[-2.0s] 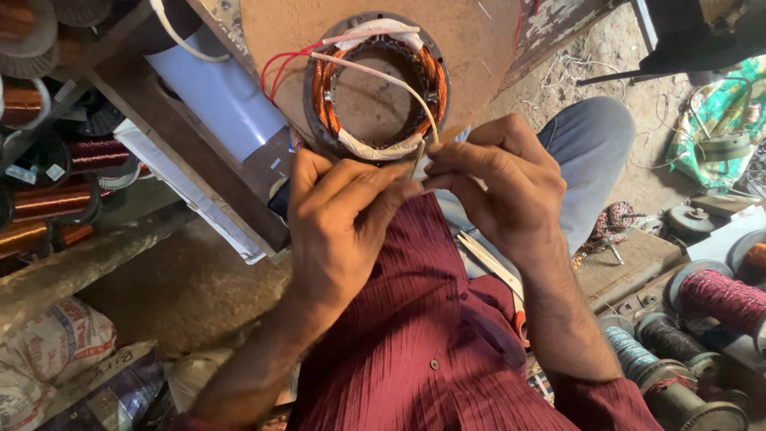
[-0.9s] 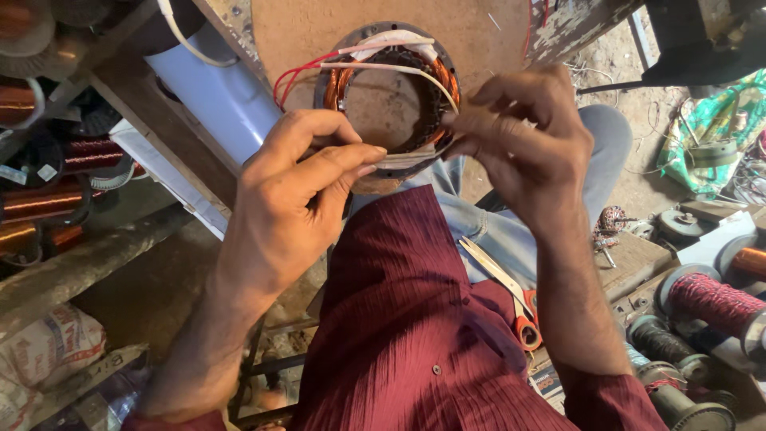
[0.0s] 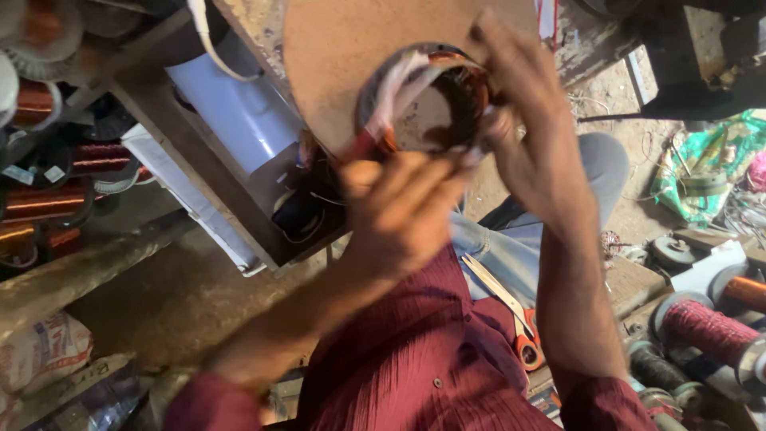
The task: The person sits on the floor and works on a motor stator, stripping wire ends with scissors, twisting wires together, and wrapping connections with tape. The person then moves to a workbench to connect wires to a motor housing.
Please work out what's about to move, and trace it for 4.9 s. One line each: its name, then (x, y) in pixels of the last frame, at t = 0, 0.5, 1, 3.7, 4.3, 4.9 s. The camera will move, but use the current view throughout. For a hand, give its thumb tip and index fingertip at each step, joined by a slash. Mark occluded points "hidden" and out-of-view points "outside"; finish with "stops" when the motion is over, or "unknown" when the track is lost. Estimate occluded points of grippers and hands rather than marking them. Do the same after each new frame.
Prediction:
copper-wound motor stator: (425, 105) (455, 148) (449, 185) outside outside outside
orange-handled scissors: (512, 314) (512, 314) (512, 314) (409, 49) (443, 30) (456, 18)
left hand: (448, 182)/(460, 158) (439, 207)/(429, 149) (406, 295)/(361, 242) outside outside outside
right hand: (482, 110)/(495, 33) (466, 217)/(482, 148) (367, 210)/(418, 187) outside outside (764, 206)/(748, 204)

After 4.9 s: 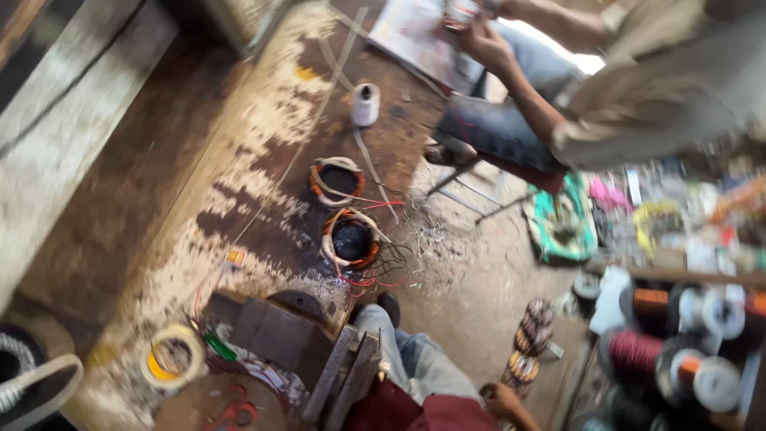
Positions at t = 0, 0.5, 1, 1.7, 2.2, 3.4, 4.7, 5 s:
right hand: (460, 393)/(465, 383) (465, 425)/(464, 417) outside outside outside outside outside outside

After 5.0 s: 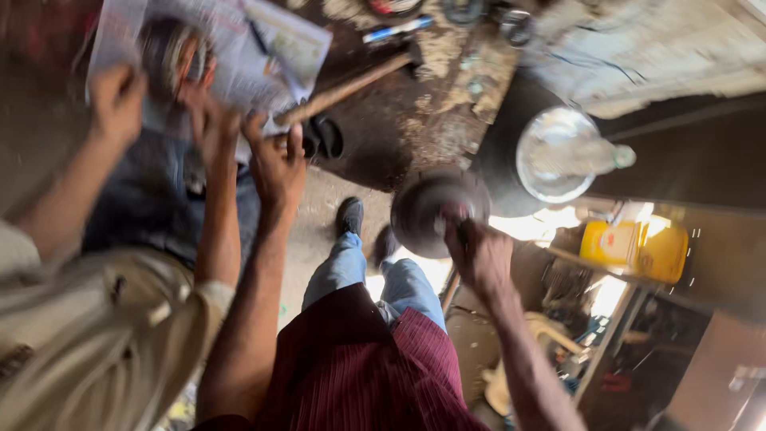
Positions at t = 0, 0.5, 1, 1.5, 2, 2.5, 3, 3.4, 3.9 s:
round dark brown motor housing: (439, 213) (396, 126) (402, 137) (409, 145) (409, 149) (410, 145) stops
wooden-handled hammer: (353, 86) (357, 69) hidden hidden hidden hidden hidden hidden hidden
left hand: (300, 128)/(278, 124) (349, 204)/(341, 197) (410, 142)/(397, 125) (390, 146)/(395, 129) (395, 147)/(389, 138) (397, 145)/(392, 143) (393, 140)/(394, 131) stops
right hand: (447, 231)/(459, 237) (418, 131)/(429, 123) (420, 144)/(422, 120) (419, 129)/(424, 112) (423, 132)/(424, 119) (421, 127)/(422, 108) (426, 126)/(427, 103) (420, 127)/(429, 101) (428, 127)/(430, 99)

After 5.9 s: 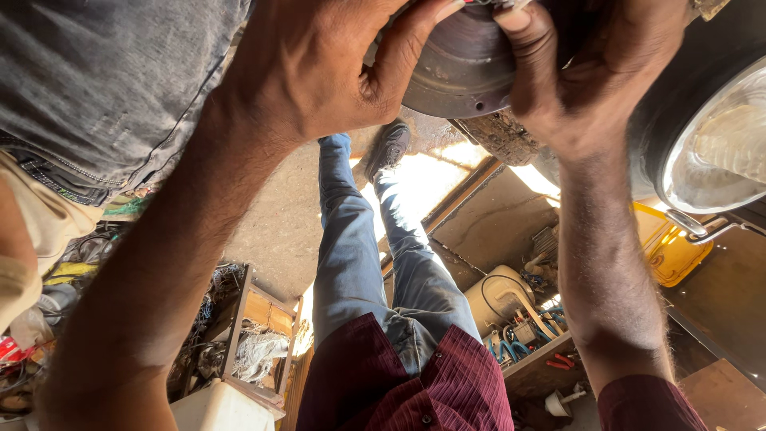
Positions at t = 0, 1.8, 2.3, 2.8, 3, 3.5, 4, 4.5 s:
round dark brown motor housing: (467, 54) (480, 57) (479, 53) (482, 27) outside stops
right hand: (516, 21)/outside (534, 38)/(540, 6) (540, 32)/(542, 13) (571, 121)/(581, 109) (442, 158)/(455, 123) (460, 93)/(448, 79) (437, 55)/(443, 47) (450, 64)/(431, 58)

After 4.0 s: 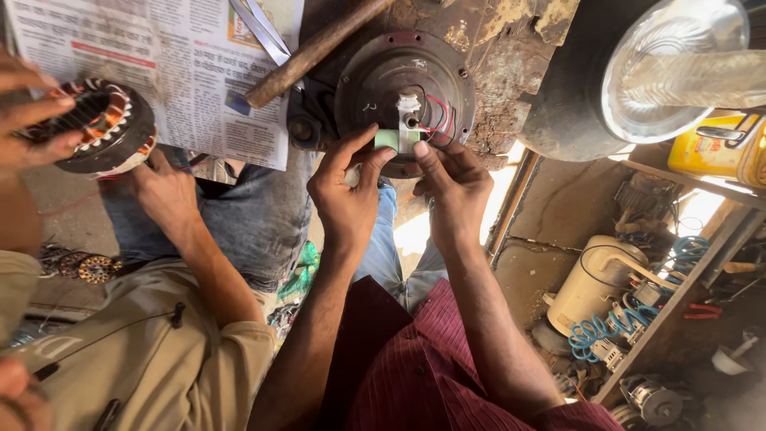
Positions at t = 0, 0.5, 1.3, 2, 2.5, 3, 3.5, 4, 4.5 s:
pale green capacitor with leads: (397, 141) (397, 137) (482, 210) hidden hidden (571, 260) (555, 230) (534, 218) (531, 233)
left hand: (386, 151)/(375, 130) (385, 145)/(377, 122) (362, 171)/(351, 167) (434, 139)/(413, 122) (440, 130)/(429, 115) (454, 127)/(443, 112) (479, 141)/(509, 141) (466, 112)/(475, 117) (461, 120)/(476, 116)
right hand: (422, 151)/(426, 142) (431, 148)/(423, 147) (509, 198)/(506, 197) (539, 202)/(521, 212) (534, 211)/(528, 224) (550, 207)/(532, 235) (543, 186)/(520, 184) (513, 158)/(503, 170) (515, 167)/(501, 180)

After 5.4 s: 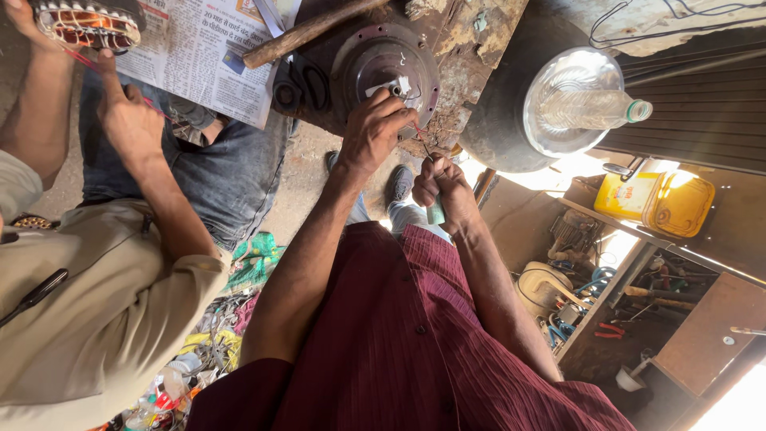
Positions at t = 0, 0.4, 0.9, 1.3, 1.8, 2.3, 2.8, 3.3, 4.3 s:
pale green capacitor with leads: (436, 212) (470, 227) (478, 221) (490, 235) (504, 253) (511, 251) (500, 245) (465, 124) (450, 88)
left hand: (404, 108)/(414, 110) (388, 110)/(401, 105) (444, 202)/(443, 190) (500, 211)/(500, 200) (508, 225)/(507, 211) (485, 225)/(489, 220) (487, 244)/(490, 225) (400, 210)/(399, 202) (380, 109)/(384, 99)
right hand: (434, 170)/(434, 180) (480, 184)/(466, 190) (498, 193)/(489, 189) (513, 213)/(513, 205) (524, 218)/(519, 214) (532, 198)/(519, 199) (512, 192)/(506, 189) (500, 86)/(494, 88) (411, 115)/(408, 116)

